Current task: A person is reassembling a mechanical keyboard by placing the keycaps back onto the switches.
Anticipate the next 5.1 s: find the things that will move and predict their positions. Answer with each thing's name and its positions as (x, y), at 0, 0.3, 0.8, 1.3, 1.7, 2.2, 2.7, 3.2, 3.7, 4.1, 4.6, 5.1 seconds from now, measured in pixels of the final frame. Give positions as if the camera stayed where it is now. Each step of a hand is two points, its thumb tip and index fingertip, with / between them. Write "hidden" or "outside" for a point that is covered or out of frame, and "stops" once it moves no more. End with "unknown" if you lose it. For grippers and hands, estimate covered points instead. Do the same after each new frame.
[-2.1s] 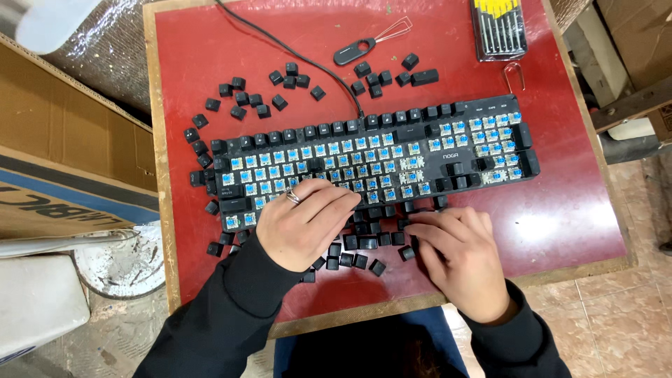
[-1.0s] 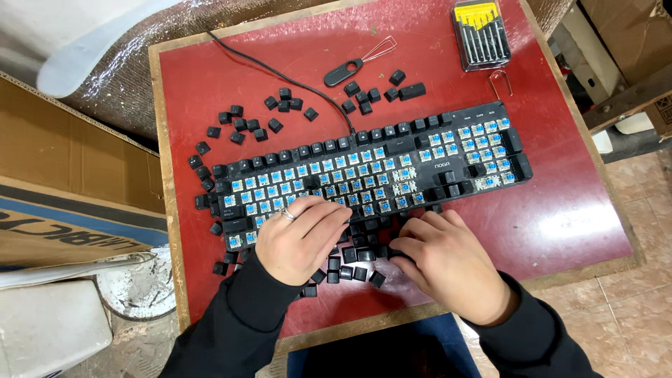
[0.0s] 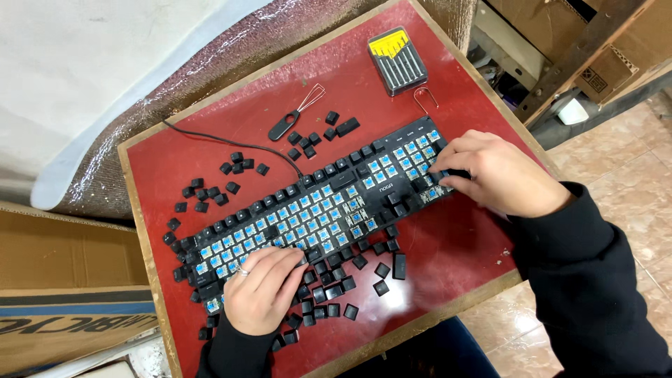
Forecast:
right hand: (444, 182)/(435, 172) (437, 186)/(428, 175) (438, 187)/(427, 174) (437, 185)/(426, 174) (439, 184)/(431, 172) (437, 182)/(428, 170) (434, 180)/(428, 171) (434, 176)/(427, 168) (435, 178)/(427, 169) (435, 180)/(427, 170) (379, 247)/(372, 237) (350, 267)/(346, 266)

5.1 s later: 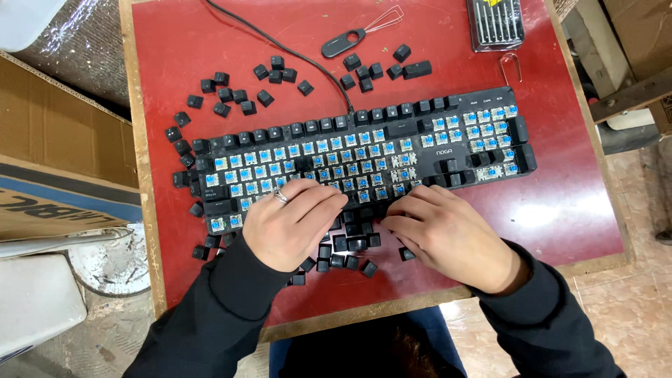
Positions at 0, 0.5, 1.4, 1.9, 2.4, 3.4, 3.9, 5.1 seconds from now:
small black keycap: hidden (373, 238) (506, 186) (498, 189) (507, 172) (527, 137) (516, 147) (511, 153)
right hand: (390, 228)/(383, 226) (379, 245)/(374, 241) (496, 200)/(502, 186) (496, 194)/(503, 186) (499, 195)/(499, 195) (526, 147)/(524, 127) (513, 161)/(509, 145) (513, 161)/(509, 145)

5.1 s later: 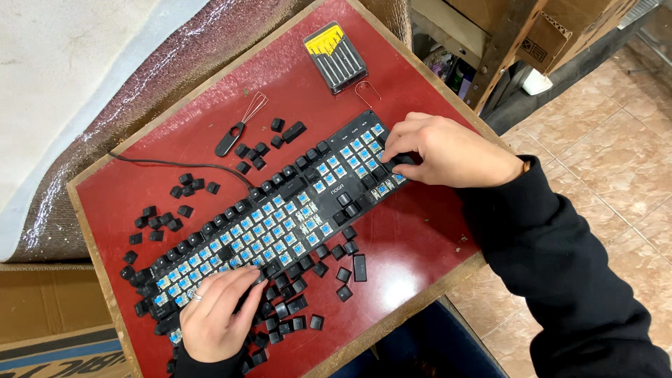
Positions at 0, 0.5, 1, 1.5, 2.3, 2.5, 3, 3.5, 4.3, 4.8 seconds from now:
right hand: (397, 171)/(385, 160) (396, 171)/(386, 165) (395, 168)/(390, 169) (388, 173)/(379, 167) (389, 181)/(381, 172) (397, 197)/(377, 172) (393, 192)/(381, 174) (392, 193)/(382, 174) (382, 189)/(368, 176) (376, 184)/(367, 169)

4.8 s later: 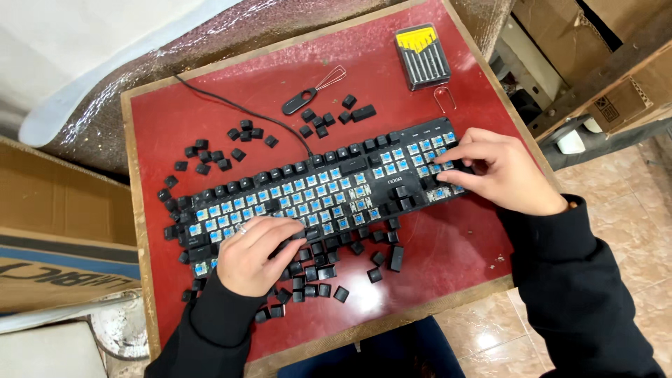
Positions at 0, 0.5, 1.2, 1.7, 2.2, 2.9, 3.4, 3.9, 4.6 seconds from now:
small black keycap: hidden (358, 250) (442, 151) (436, 165) stops
small black keycap: (299, 234) (299, 235) (292, 226) stops
left hand: (303, 238)/(301, 226) (299, 235)/(301, 230) (296, 229)/(293, 219) stops
right hand: (438, 182)/(434, 165) (362, 251)/(359, 250) (444, 165)/(435, 149) (446, 170)/(437, 163) (445, 169)/(437, 164) (442, 166)/(436, 166) (441, 168)/(437, 167) (437, 167)/(434, 166) (448, 164)/(439, 157)

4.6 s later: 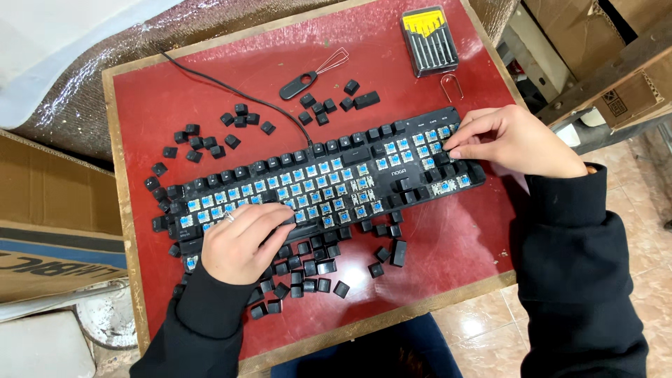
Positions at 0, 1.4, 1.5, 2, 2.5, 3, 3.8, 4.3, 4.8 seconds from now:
small black keycap: (289, 219) (256, 207) (236, 204) (162, 214) (109, 235) (180, 230) hidden hidden hidden
left hand: (291, 223)/(290, 214) (259, 210)/(256, 200) (240, 206)/(235, 197) (169, 216)/(156, 210) (118, 235)/(91, 236) (184, 236)/(170, 232) (252, 292)/(273, 293) (271, 282)/(283, 293) (287, 284)/(297, 287)
right hand: (453, 157)/(444, 150) (442, 154)/(434, 148) (443, 154)/(434, 148) (450, 152)/(442, 146) (459, 148)/(450, 143) (452, 153)/(442, 145) (441, 138)/(437, 132) (402, 182)/(399, 178) (390, 202)/(393, 196)

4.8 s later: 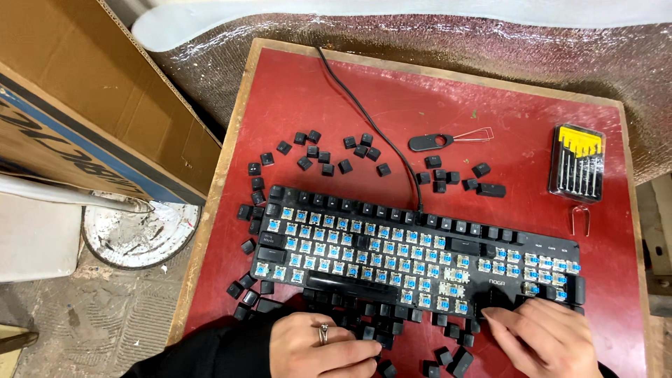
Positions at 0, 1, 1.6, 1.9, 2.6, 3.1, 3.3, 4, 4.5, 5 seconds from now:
small black keycap: hidden (289, 263) (288, 275) (288, 273) (196, 275) (238, 275) (249, 283) outside outside outside
left hand: (369, 363)/(371, 365) (288, 275)/(287, 273) (282, 273)/(283, 267) (286, 270)/(284, 263) (207, 278)/(186, 270) (241, 284)/(224, 285) (252, 292)/(233, 296) outside outside outside
right hand: (484, 313)/(491, 311) (480, 312)/(501, 316) (506, 281)/(520, 306) (506, 281)/(519, 304) (516, 279)/(526, 299) (526, 286)/(534, 311) (529, 289)/(536, 307) (485, 357)/outside (502, 372)/outside (498, 373)/outside

